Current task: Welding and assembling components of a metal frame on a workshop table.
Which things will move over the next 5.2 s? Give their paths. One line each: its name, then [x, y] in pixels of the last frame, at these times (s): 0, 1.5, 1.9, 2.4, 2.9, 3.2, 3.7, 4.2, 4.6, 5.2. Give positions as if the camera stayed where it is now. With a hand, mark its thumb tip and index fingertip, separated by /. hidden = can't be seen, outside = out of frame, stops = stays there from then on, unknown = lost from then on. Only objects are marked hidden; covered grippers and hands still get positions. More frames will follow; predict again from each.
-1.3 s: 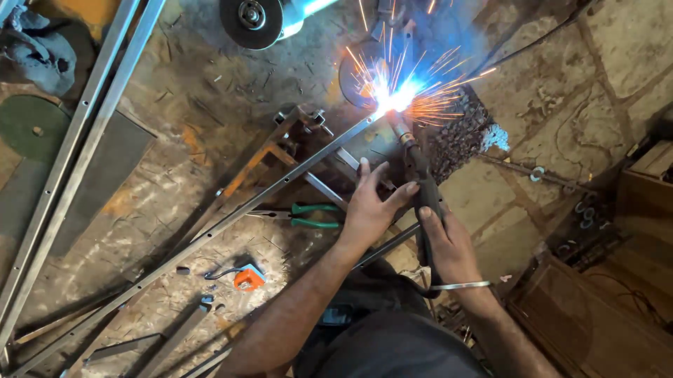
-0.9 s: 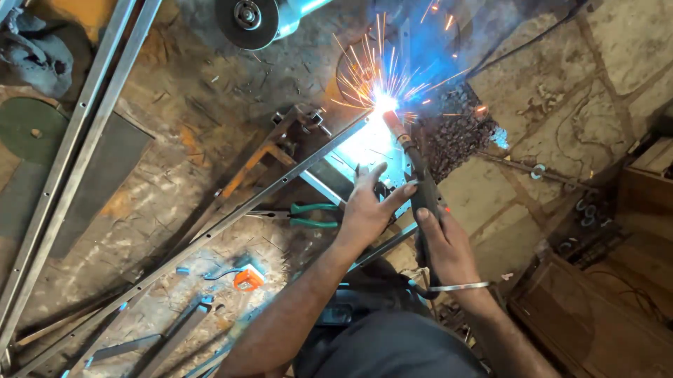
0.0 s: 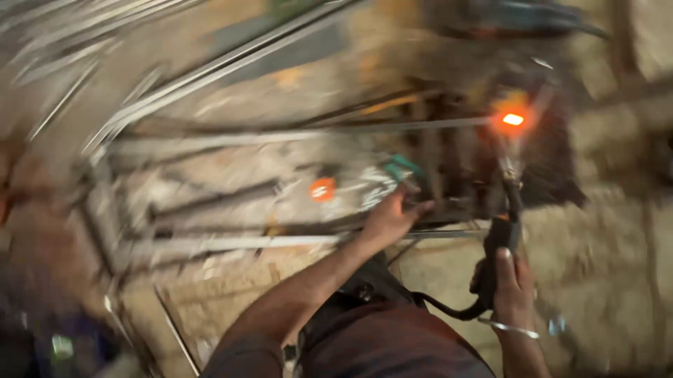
black welding torch: [509, 218] [154, 275] [153, 275] [151, 276] [153, 275] [151, 275] [151, 275] [150, 275] [170, 241] [126, 189]
left hand: [429, 204]/[413, 185] [140, 286]/[164, 275] [133, 288]/[163, 275] [136, 287]/[165, 273] [132, 287]/[163, 274] [138, 285]/[163, 273] [136, 286]/[164, 272] [134, 286]/[164, 273] [136, 296]/[150, 285] [114, 190]/[141, 180]
right hand: [502, 248]/[487, 253] [153, 294]/[172, 292] [152, 294]/[171, 291] [149, 295]/[170, 292] [153, 294]/[171, 295] [151, 294]/[168, 293] [151, 294]/[170, 297] [150, 294]/[170, 297] [170, 260]/[198, 271] [122, 206]/[148, 217]

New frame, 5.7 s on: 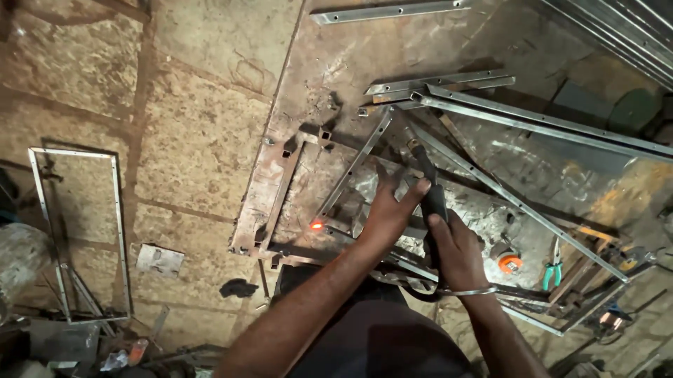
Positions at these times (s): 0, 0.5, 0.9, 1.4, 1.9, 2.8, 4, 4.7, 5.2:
black welding torch: [432, 187] [431, 185] [432, 187] [431, 189] [432, 190] [432, 189] [514, 362] [525, 346] [521, 339]
rectangular welded steel frame: [507, 194] [507, 194] [507, 194] [507, 194] [507, 194] [507, 194] [507, 194] [540, 209] [537, 206]
left hand: [425, 185]/[407, 166] [425, 181]/[399, 166] [425, 183]/[414, 172] [425, 184]/[406, 170] [426, 187]/[406, 171] [425, 183]/[411, 169] [534, 310]/[519, 280] [518, 354]/[498, 321] [502, 356]/[481, 324]
right hand: [433, 217]/[429, 225] [432, 214]/[428, 223] [434, 215]/[429, 225] [433, 217]/[427, 220] [434, 217]/[427, 219] [434, 216]/[428, 224] [513, 371]/[506, 371] [524, 354]/[516, 350] [519, 347]/[514, 341]

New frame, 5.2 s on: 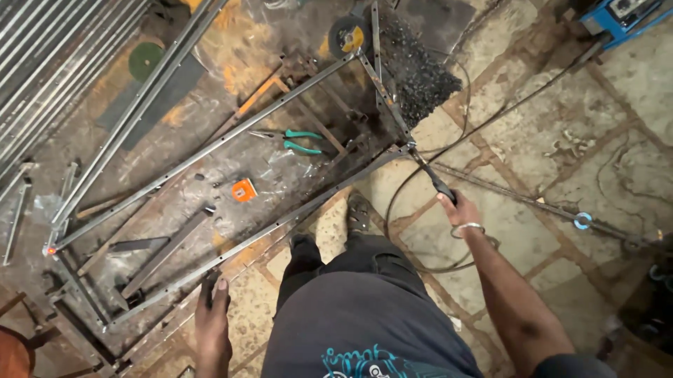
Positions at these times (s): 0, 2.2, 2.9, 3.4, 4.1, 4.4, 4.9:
rectangular welded steel frame: [210, 149] [152, 173] outside outside outside hidden hidden
long drilled steel tube: [142, 111] [142, 111] [142, 111] [142, 111] [142, 111] [142, 111] [183, 79]
left hand: [219, 282]/[211, 273] [83, 253]/[77, 254] outside outside outside [197, 289]/[180, 288] unknown
right hand: [437, 196]/[448, 192] [261, 153]/[274, 152] outside outside [122, 9]/outside [226, 161]/[221, 137] [188, 93]/[160, 67]

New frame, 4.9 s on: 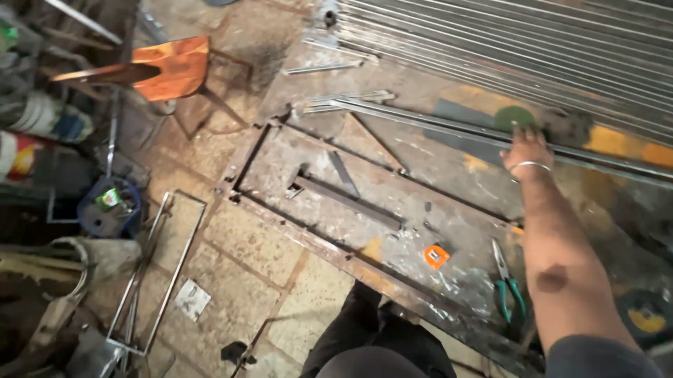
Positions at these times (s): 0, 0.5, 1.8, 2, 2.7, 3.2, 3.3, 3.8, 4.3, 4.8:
long drilled steel tube: [515, 147] [477, 158] [374, 254] [340, 246] [371, 262] [387, 262] [389, 265] [381, 265] [360, 257] [356, 252]
long drilled steel tube: [503, 134] [503, 134] [503, 134] [503, 134] [503, 134] [503, 134] [503, 134] [503, 134] [503, 134] [449, 139]
right hand: [500, 153]/[518, 124] [484, 164]/[493, 145] [395, 266]/[404, 255] [379, 263]/[386, 255] [378, 273]/[383, 265] [403, 273]/[424, 265] [406, 283]/[421, 273] [414, 292]/[417, 285] [463, 171]/[477, 160] [477, 156]/[481, 155]

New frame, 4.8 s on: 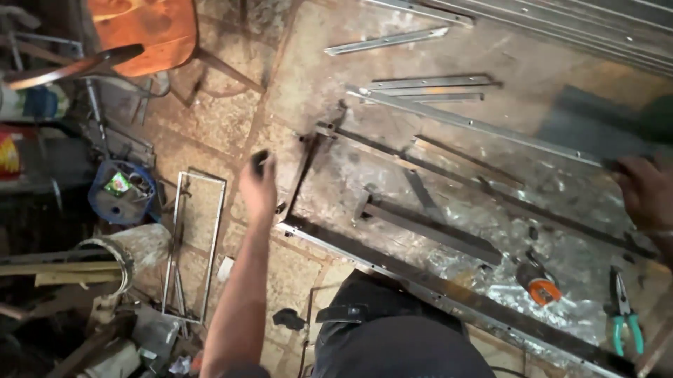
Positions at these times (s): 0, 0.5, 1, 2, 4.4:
long drilled steel tube: [578, 158] [588, 207] [507, 213] [505, 193] [614, 219]
left hand: [270, 158]/[265, 152] [393, 195]/[395, 191] [470, 217]/[455, 192] [305, 131]/[297, 132] [352, 93]/[348, 85]
right hand: [614, 178]/[619, 176] [599, 244]/[618, 251] [617, 295]/[635, 290] [563, 230]/[564, 214] [634, 308]/[656, 306]

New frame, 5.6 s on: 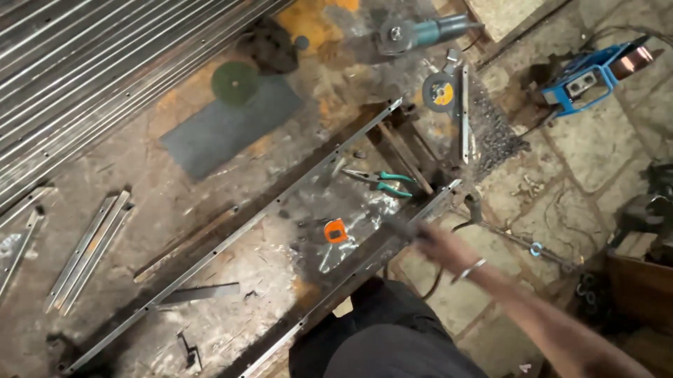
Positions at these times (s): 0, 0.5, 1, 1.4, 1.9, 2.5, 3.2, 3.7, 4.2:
long drilled steel tube: [252, 222] [252, 222] [252, 230] [282, 208] [282, 201] stops
metal-handled hammer: [410, 233] [452, 149] [427, 166] [292, 284] [264, 300] stops
short mitred steel tube: [97, 259] [97, 259] [97, 259] [97, 259] [97, 259] [120, 278] outside outside outside
right hand: [410, 244]/[409, 233] [459, 152]/[455, 167] [444, 203]/[449, 198] [332, 261]/[320, 243] [249, 281]/[239, 259] [132, 291]/[105, 279] outside outside outside

